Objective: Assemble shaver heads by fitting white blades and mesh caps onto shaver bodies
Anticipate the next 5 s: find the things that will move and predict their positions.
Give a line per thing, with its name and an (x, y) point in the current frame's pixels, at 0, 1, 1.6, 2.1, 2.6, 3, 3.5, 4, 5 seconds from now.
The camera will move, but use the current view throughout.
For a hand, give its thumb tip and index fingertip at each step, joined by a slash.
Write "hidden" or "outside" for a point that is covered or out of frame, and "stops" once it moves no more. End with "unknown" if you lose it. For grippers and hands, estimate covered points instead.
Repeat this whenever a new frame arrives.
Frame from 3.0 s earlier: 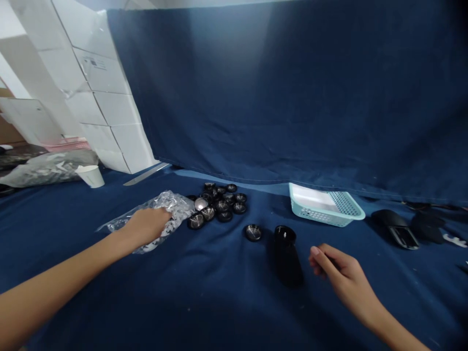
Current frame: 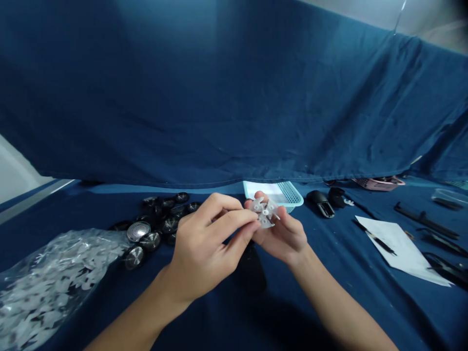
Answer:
white plastic shaver blade: (264, 212) (268, 212) (248, 235) (244, 237) (243, 241) (246, 241) (242, 236) (244, 232) (246, 236)
left hand: (251, 221)/(259, 219) (252, 225)/(259, 221) (238, 251)/(241, 229) (240, 248)/(240, 233) (237, 243)/(239, 228) (246, 240)/(250, 236) (242, 229)/(243, 234) (243, 226)/(244, 232) (244, 232)/(243, 236)
right hand: (275, 208)/(253, 197) (287, 210)/(262, 195) (250, 244)/(240, 229) (247, 247)/(236, 231) (253, 245)/(239, 227) (251, 254)/(244, 225) (245, 255)/(245, 226) stops

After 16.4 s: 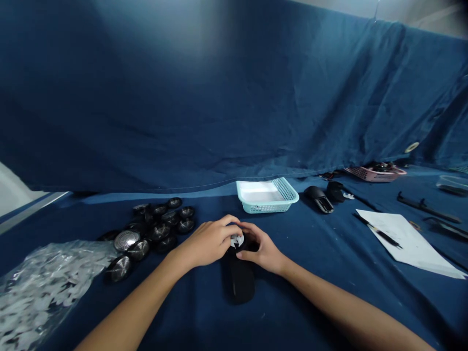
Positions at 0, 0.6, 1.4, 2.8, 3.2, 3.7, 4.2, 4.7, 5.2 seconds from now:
black-rimmed mesh cap: hidden hidden hidden (208, 251) (210, 251) (213, 239) (223, 225) (215, 226) (221, 233)
right hand: (238, 258)/(237, 225) (237, 258)/(237, 226) (238, 259)/(237, 227) (237, 259)/(238, 226) (238, 260)/(237, 227) (237, 260)/(237, 228) (237, 260)/(236, 228) (237, 257)/(234, 237) (238, 259)/(230, 243)

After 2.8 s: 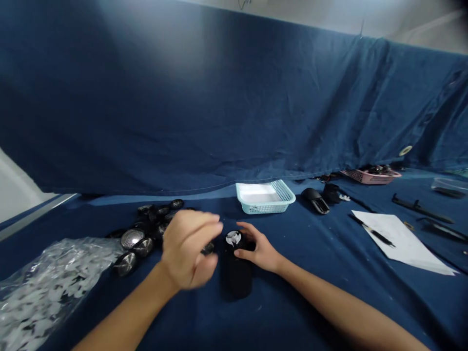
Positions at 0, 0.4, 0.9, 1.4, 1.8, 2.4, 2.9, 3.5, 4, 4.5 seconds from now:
black-rimmed mesh cap: (208, 248) (210, 248) (213, 236) (222, 223) (215, 225) (220, 232) (218, 237) (223, 239) (226, 241) (226, 242)
right hand: (236, 255)/(237, 225) (236, 257)/(236, 225) (236, 257)/(235, 226) (236, 256)/(235, 227) (235, 253)/(233, 235) (236, 255)/(229, 240) (235, 255)/(236, 227) (238, 250)/(233, 237) (245, 237)/(235, 236) (246, 238)/(239, 238)

